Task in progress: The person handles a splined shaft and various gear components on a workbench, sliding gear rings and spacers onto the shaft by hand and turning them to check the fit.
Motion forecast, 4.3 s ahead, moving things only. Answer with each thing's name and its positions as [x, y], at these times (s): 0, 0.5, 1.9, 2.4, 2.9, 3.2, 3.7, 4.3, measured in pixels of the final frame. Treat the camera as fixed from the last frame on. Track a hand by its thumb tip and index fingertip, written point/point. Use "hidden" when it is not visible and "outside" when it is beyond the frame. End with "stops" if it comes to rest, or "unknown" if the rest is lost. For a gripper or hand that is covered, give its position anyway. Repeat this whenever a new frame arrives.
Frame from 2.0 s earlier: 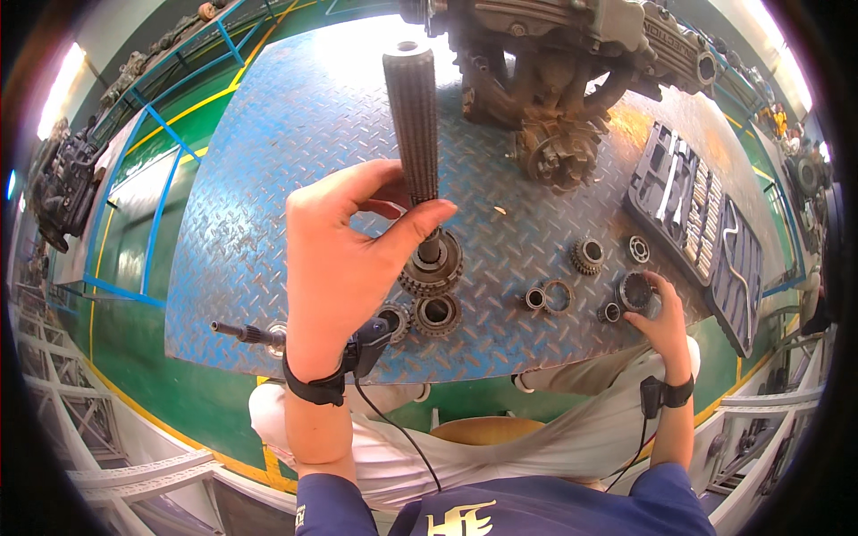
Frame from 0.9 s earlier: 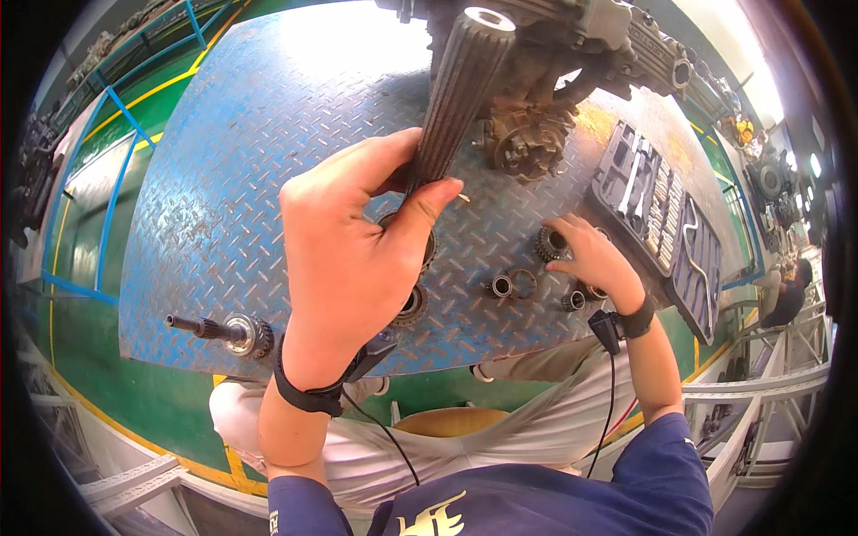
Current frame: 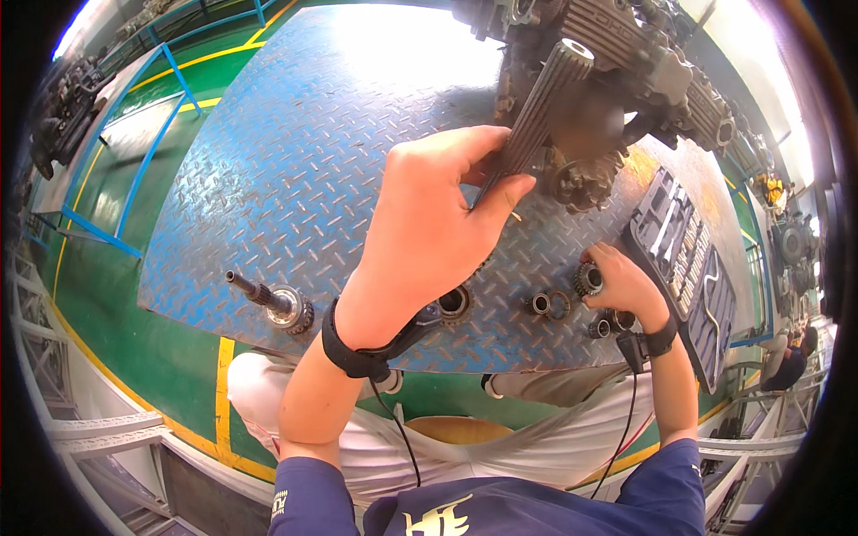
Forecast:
long splined shaft with gears: [507, 167] [513, 160] [546, 151] [543, 131] [528, 151] [531, 152] [534, 155] [527, 162]
small steel gear: [589, 279] [613, 262] [596, 282] stops
large steel gear: [453, 303] [453, 303] hidden [505, 313] [501, 338] [515, 328] [504, 336] [502, 333]
left hand: [513, 179]/[511, 143] [520, 182]/[514, 139] [519, 184]/[522, 160] [518, 177]/[517, 155] [514, 180]/[514, 147] [516, 184]/[513, 149] [522, 185]/[514, 146] [526, 186]/[510, 166]
right hand: [589, 298]/[588, 261] [610, 283]/[609, 245] [450, 320]/[466, 270] [509, 338]/[512, 286] [507, 360]/[513, 307] [518, 350]/[525, 296] [506, 359]/[513, 306] [504, 355]/[511, 302]

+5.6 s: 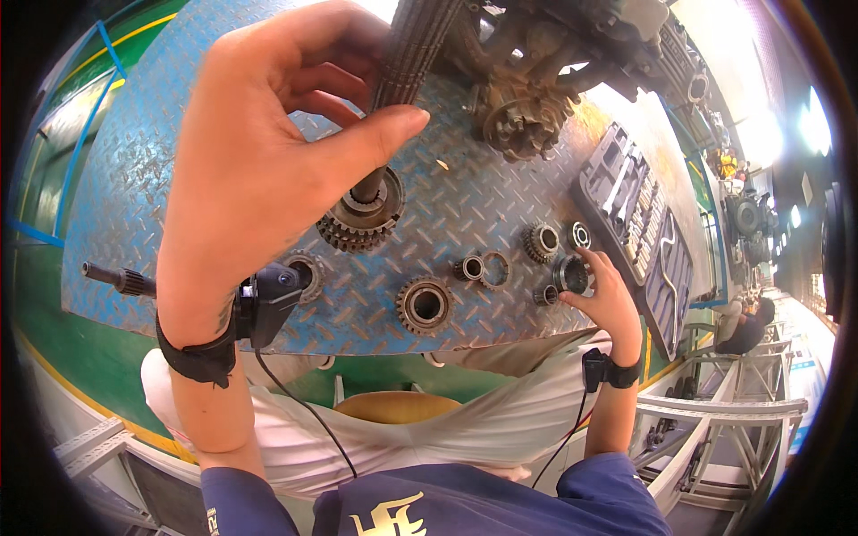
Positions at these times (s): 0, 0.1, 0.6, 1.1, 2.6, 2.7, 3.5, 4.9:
long splined shaft with gears: [395, 87] [399, 86] [412, 76] [438, 122] [450, 56] [441, 64] [436, 77] [442, 59]
internally toothed sleeve ring: [574, 275] [573, 273] [589, 271] [677, 161] [453, 176] [456, 180] [426, 237] [401, 227]
left hand: [399, 123]/[404, 59] [403, 124]/[407, 58] [407, 120]/[410, 61] [436, 152]/[431, 93] [453, 102]/[433, 11] [458, 104]/[440, 23] [467, 112]/[446, 42] [454, 129]/[454, 72]
right hand: [565, 296]/[581, 249] [564, 295]/[578, 248] [580, 292]/[593, 243] [669, 254]/[690, 79] [367, 194]/[421, 77] [364, 203]/[414, 94] [379, 245]/[396, 166] [367, 258]/[388, 152]

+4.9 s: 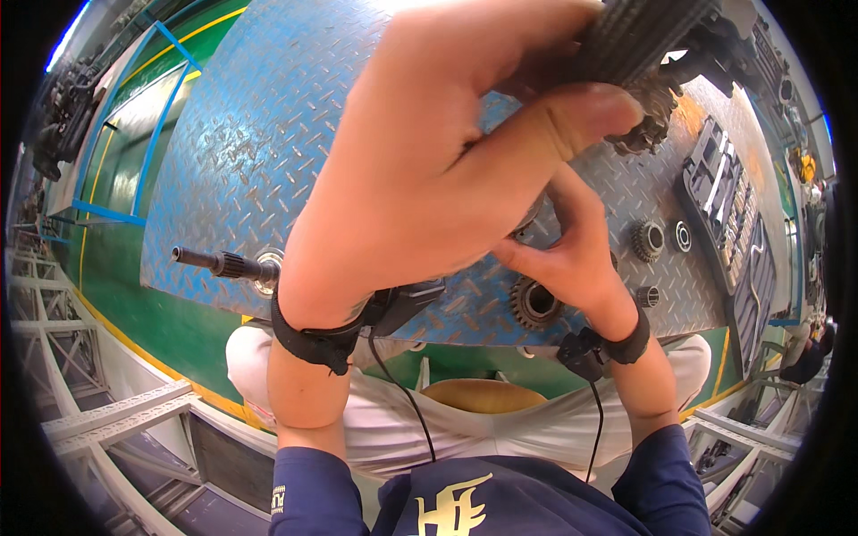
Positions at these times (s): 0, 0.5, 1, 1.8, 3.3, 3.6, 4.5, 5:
long splined shaft with gears: [603, 56] [606, 48] [610, 46] [586, 93] [590, 96] [591, 93] [592, 73] [589, 85]
internally toothed sleeve ring: [528, 218] [535, 218] [542, 218] [579, 164] hidden outside [548, 194] [527, 207]
left hand: [624, 133]/[610, 69] [633, 122]/[620, 71] [629, 110]/[617, 75] [579, 44]/[602, 40] [596, 145]/[600, 104] [588, 136]/[582, 51] [581, 112]/[598, 50] [582, 123]/[602, 61]
right hand: [491, 247]/[514, 140] [511, 251]/[503, 145] [478, 241]/[499, 147] [525, 223]/[583, 78] unknown

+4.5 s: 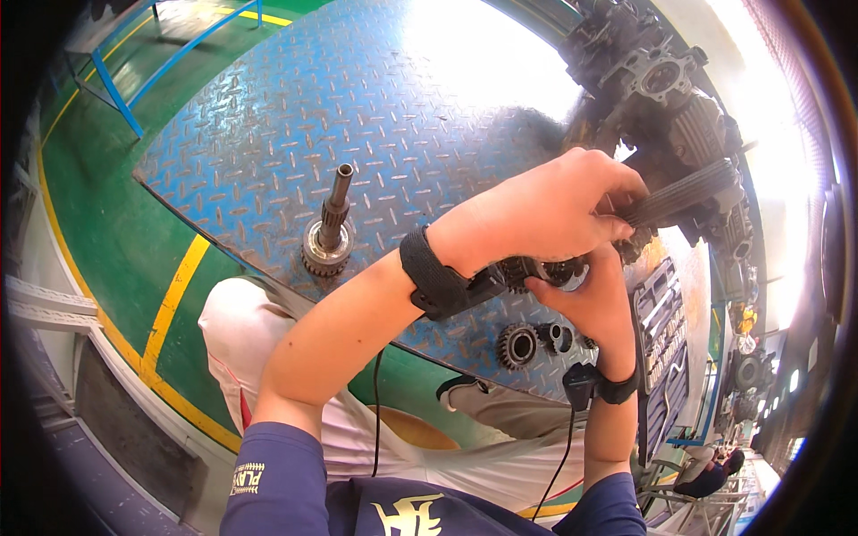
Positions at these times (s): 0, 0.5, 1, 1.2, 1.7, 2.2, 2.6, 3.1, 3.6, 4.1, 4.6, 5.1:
long splined shaft with gears: [633, 214] [628, 219] [616, 211] [608, 216] [615, 227] [589, 222] [602, 216] [569, 205] [563, 210] [573, 207] [644, 200] [662, 210]
internally toothed sleeve ring: [563, 272] [548, 277] [563, 265] [563, 267] [608, 254] [706, 217] [794, 312] [646, 381] [627, 380] [616, 382] stops
left hand: [620, 232]/[640, 203] [618, 238]/[639, 209] [599, 233]/[625, 206] [590, 240]/[613, 212] [608, 252]/[622, 220] [585, 258]/[603, 181] [606, 236]/[622, 203] [573, 192]/[577, 171] [579, 182]/[570, 153] [581, 186]/[582, 162] [622, 225]/[609, 208] [612, 237]/[624, 219]
right hand: [537, 286]/[556, 241] [514, 284]/[539, 233] [510, 288]/[544, 229] [506, 295]/[542, 230] [542, 282]/[593, 215] [633, 223]/[689, 171] [758, 310]/[793, 283] [605, 391]/[642, 366] [588, 392]/[618, 370] [582, 391]/[611, 372] [594, 393]/[624, 367] [591, 427]/[596, 400]

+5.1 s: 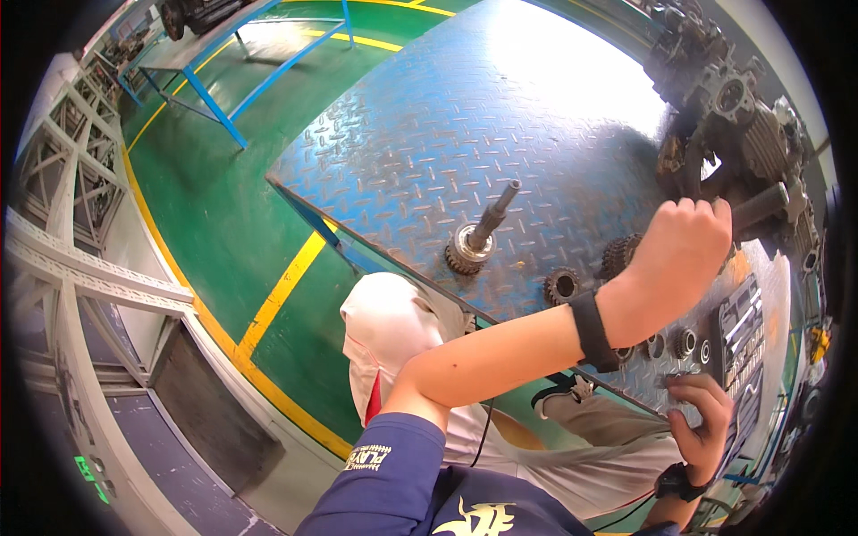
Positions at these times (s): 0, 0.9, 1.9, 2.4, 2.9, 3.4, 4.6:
long splined shaft with gears: [735, 218] [630, 275] [633, 278] [636, 280] [738, 222] [662, 201] [677, 205]
small steel gear: [685, 342] [685, 342] [685, 342] [685, 342] [685, 342] [685, 342] [730, 340]
short gear shaft with bearing: [477, 237] [469, 242] [483, 235] [459, 245] [490, 228] stops
left hand: [697, 243]/[705, 227] [736, 277]/[759, 272] [742, 275]/[751, 259] [725, 295]/[747, 275] [712, 241]/[709, 228] [661, 190]/[659, 173] [686, 207]/[680, 186]
right hand: [672, 419]/[679, 392] [516, 215]/[515, 196] [538, 193]/[535, 182] [505, 207]/[507, 199] [786, 331]/[793, 271] [687, 368]/[704, 336] [732, 362]/[740, 321]

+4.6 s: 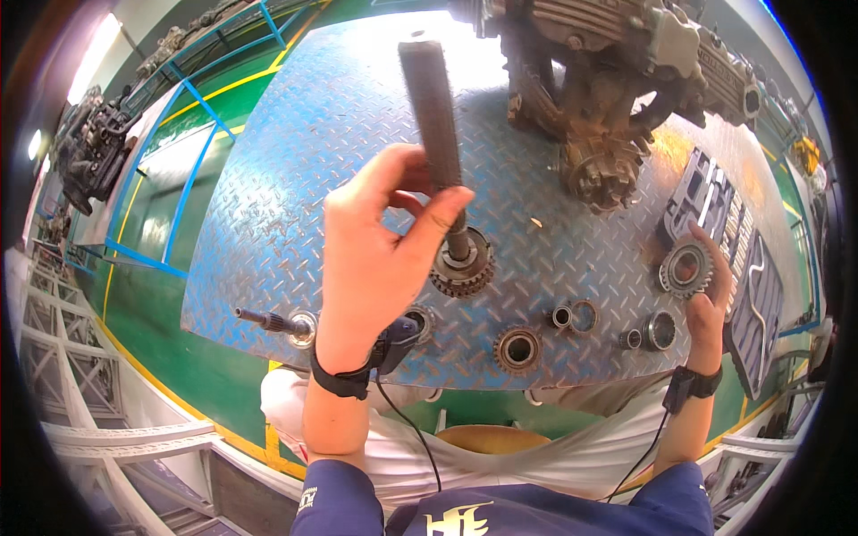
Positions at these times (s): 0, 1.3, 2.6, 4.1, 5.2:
long splined shaft with gears: [449, 194] [507, 180] [507, 144] [515, 178] [530, 183]
small steel gear: [685, 268] [489, 98] [537, 259] outside [580, 75]
left hand: [464, 188]/[446, 166] [513, 204]/[497, 150] [514, 177]/[499, 148] [516, 200]/[521, 157] [524, 212]/[533, 163]
right hand: [696, 298]/[696, 231] [520, 150]/[558, 45] [509, 265]/[517, 206] unknown

